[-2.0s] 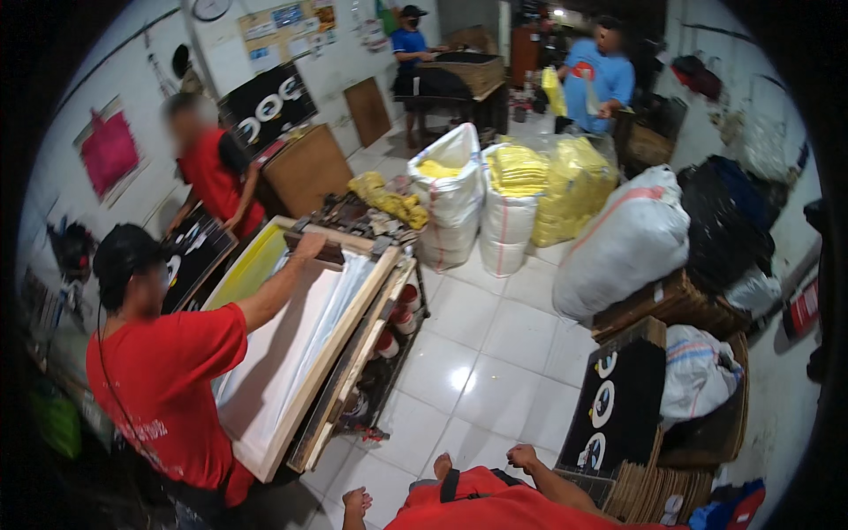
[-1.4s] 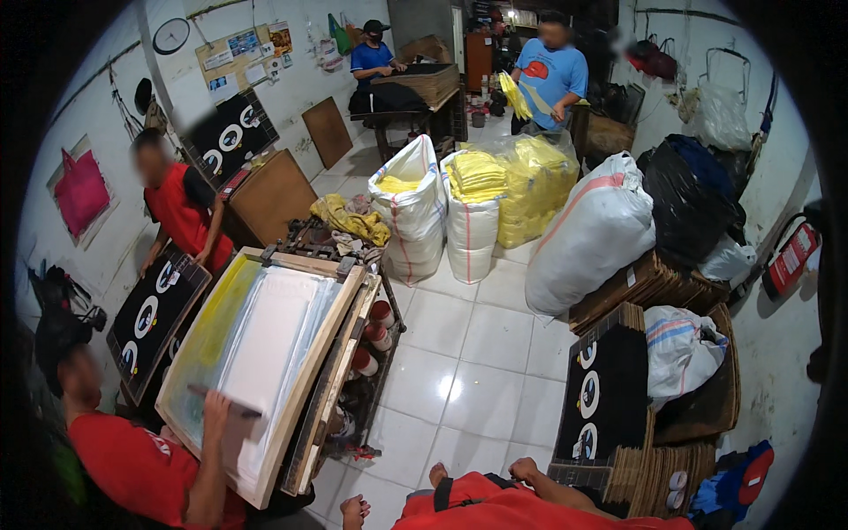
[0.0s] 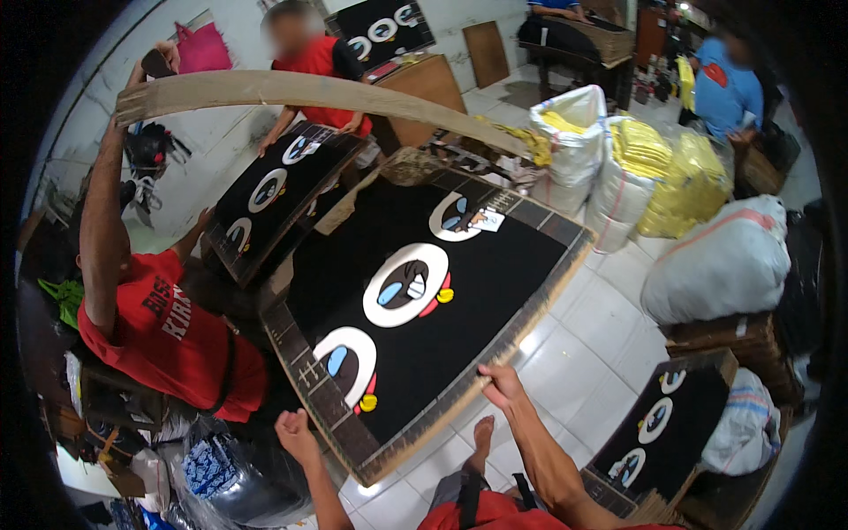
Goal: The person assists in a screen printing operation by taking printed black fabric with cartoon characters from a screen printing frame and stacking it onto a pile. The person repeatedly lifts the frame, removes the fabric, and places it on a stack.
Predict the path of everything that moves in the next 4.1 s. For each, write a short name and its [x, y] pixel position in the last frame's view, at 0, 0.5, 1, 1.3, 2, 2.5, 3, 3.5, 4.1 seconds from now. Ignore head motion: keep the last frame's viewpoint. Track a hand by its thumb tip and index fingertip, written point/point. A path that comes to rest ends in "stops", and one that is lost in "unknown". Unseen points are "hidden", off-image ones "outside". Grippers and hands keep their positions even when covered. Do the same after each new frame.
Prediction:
board with black cartoon-printed fabric: [413, 294] [593, 376] [648, 367] [672, 429] [598, 467] [622, 479] [629, 479] [575, 453] [558, 483]
left hand: [300, 411]/[288, 411] [531, 278]/[503, 237] [751, 195]/[692, 185] [760, 377]/[733, 337] [671, 491]/[669, 463] [665, 497]/[667, 472] [672, 503]/[680, 478] [601, 440]/[591, 417] [565, 455]/[562, 450]
right hand: [482, 366]/[480, 352] [609, 525]/[620, 511] outside/[599, 525] outside [624, 513]/[613, 508] [720, 502]/[723, 491] outside/[685, 526] outside outside

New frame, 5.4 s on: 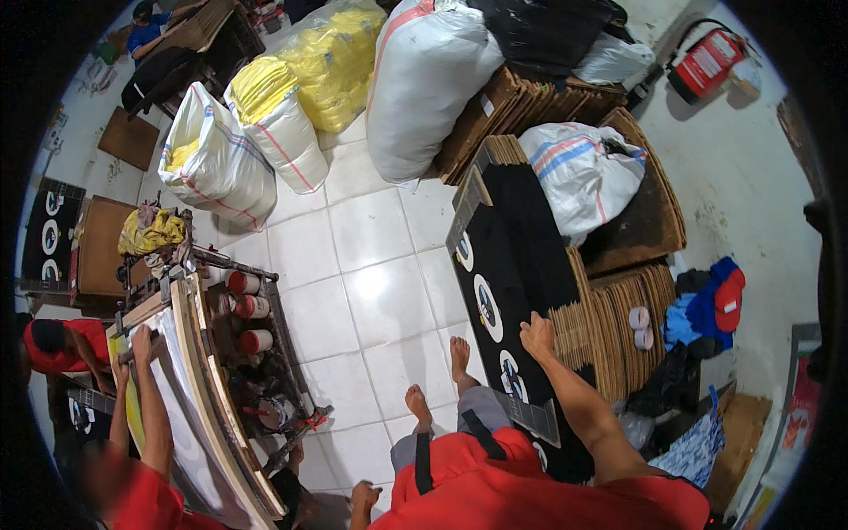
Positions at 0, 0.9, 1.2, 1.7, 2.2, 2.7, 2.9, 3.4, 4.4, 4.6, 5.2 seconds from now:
board with black cartoon-printed fabric: [501, 298] [499, 245] stops
board with black cartoon-printed fabric: [203, 452] [203, 452] [203, 452] [203, 452] [203, 452] [203, 452] [203, 452] [203, 452] [203, 452] [203, 452] [162, 445]
left hand: [382, 490]/[370, 487] [412, 489]/[408, 485] [409, 484]/[407, 482] [393, 465]/[394, 469] [341, 462]/[342, 462] [384, 491]/[384, 491] [391, 489]/[391, 488] [390, 491]/[390, 492] [374, 481]/[376, 483] [372, 483]/[374, 484] [265, 502]/[268, 505]
right hand: [526, 324]/[534, 315] [517, 260]/[523, 260] [518, 260]/[523, 259] [501, 319]/[511, 307] [504, 442]/[509, 438] [489, 403]/[493, 398] [509, 415]/[510, 417] [497, 413]/[501, 413] [498, 417]/[504, 413] [476, 406]/[475, 407] [292, 430]/[293, 423]

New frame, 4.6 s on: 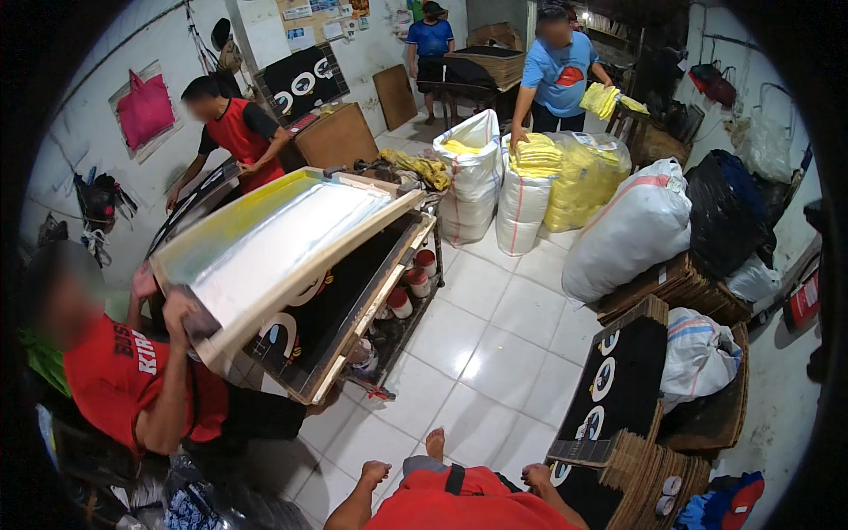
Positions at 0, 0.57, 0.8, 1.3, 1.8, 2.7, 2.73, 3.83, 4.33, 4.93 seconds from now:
board with black cartoon-printed fabric: [331, 298] [313, 279] [309, 277] [363, 306] [494, 328] [479, 465] [477, 468] [526, 513] [529, 521] [534, 523]
left hand: [391, 466]/[388, 469] [295, 394]/[295, 398] [288, 391]/[287, 396] [263, 396]/[257, 397] [365, 221]/[347, 209] [547, 516]/[531, 487] [538, 518]/[524, 489] [376, 521]/[371, 509] [388, 519]/[382, 508] [385, 521]/[378, 510]
right hand: [525, 470]/[523, 471] [403, 368]/[405, 366] [356, 302]/[354, 304] [432, 362]/[431, 345] [572, 474]/[573, 449] outside/[584, 510] outside/[566, 512] outside outside outside

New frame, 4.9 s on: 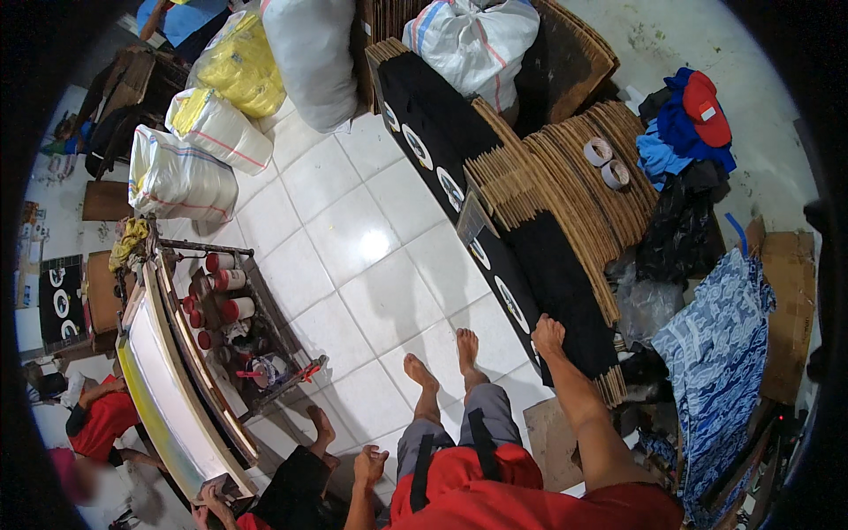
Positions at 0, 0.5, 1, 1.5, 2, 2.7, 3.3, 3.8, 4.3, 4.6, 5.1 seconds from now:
board with black cartoon-printed fabric: [519, 298] [520, 298] [525, 296] [502, 249] stops
left hand: [387, 454]/[377, 450] [385, 456]/[376, 453] [387, 445]/[377, 441] [366, 424]/[363, 425] [333, 389]/[334, 390] [353, 397]/[354, 399] [394, 402]/[395, 409] [373, 384]/[377, 390] [400, 408]/[401, 418] [374, 397]/[380, 403] [343, 388]/[349, 395]
right hand: [542, 326]/[545, 322] [545, 325]/[547, 321] [539, 333]/[547, 327] [505, 395]/[509, 388] [489, 422]/[492, 418] outside outside [358, 393]/[351, 390] [452, 290]/[453, 288] [487, 298]/[492, 295] [419, 308]/[420, 307]

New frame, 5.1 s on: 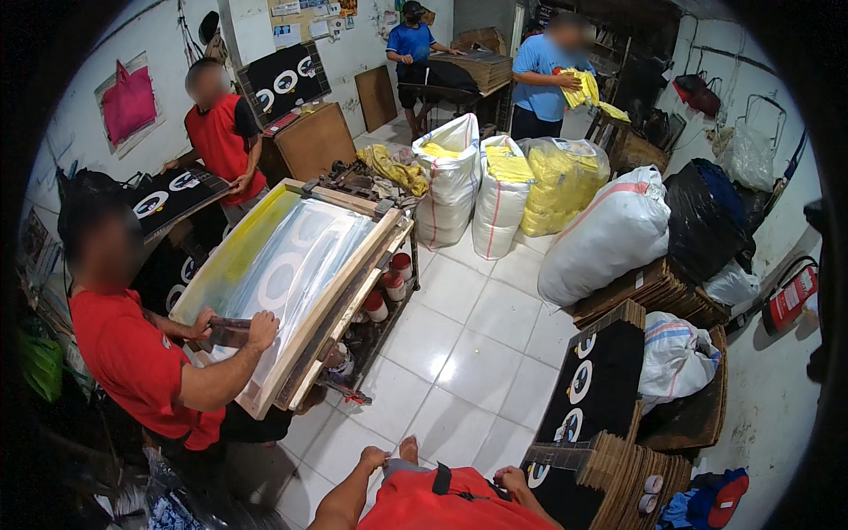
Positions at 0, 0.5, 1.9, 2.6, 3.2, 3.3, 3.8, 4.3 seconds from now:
left hand: [390, 455]/[386, 462] [402, 459]/[399, 464] [407, 475]/[402, 480] [406, 479]/[397, 482] [407, 476]/[399, 480] [408, 477]/[400, 480] [405, 474]/[398, 480] [381, 468]/[380, 472]
right hand: [498, 476]/[498, 476] [516, 498]/[515, 497] [516, 484]/[513, 484] [517, 483]/[514, 485] [519, 481]/[514, 481] [518, 480]/[514, 480] [513, 481]/[512, 481] [515, 487]/[513, 489]

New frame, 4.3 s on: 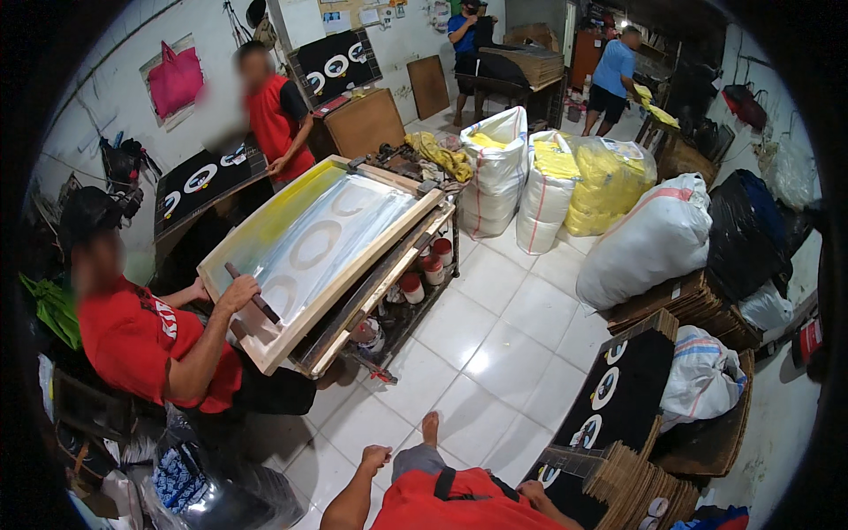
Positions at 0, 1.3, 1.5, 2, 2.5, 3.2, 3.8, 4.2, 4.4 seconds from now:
board with black cartoon-printed fabric: hidden hidden hidden hidden hidden [331, 245] [402, 276] [532, 319] [595, 320]
left hand: [390, 448]/[389, 452] [340, 402]/[341, 402] [345, 399]/[345, 400] [343, 400]/[343, 400] [319, 384]/[314, 378] [297, 361]/[296, 362] [264, 339]/[258, 338] [397, 200]/[383, 186] [481, 122]/[445, 129]
right hand: [520, 487]/[518, 489] [505, 438]/[503, 439] [503, 423]/[502, 424] [508, 422]/[506, 424] [469, 392]/[470, 392] [366, 270]/[362, 269] [470, 366]/[471, 352] [577, 472]/[583, 451] [586, 501]/[595, 475]

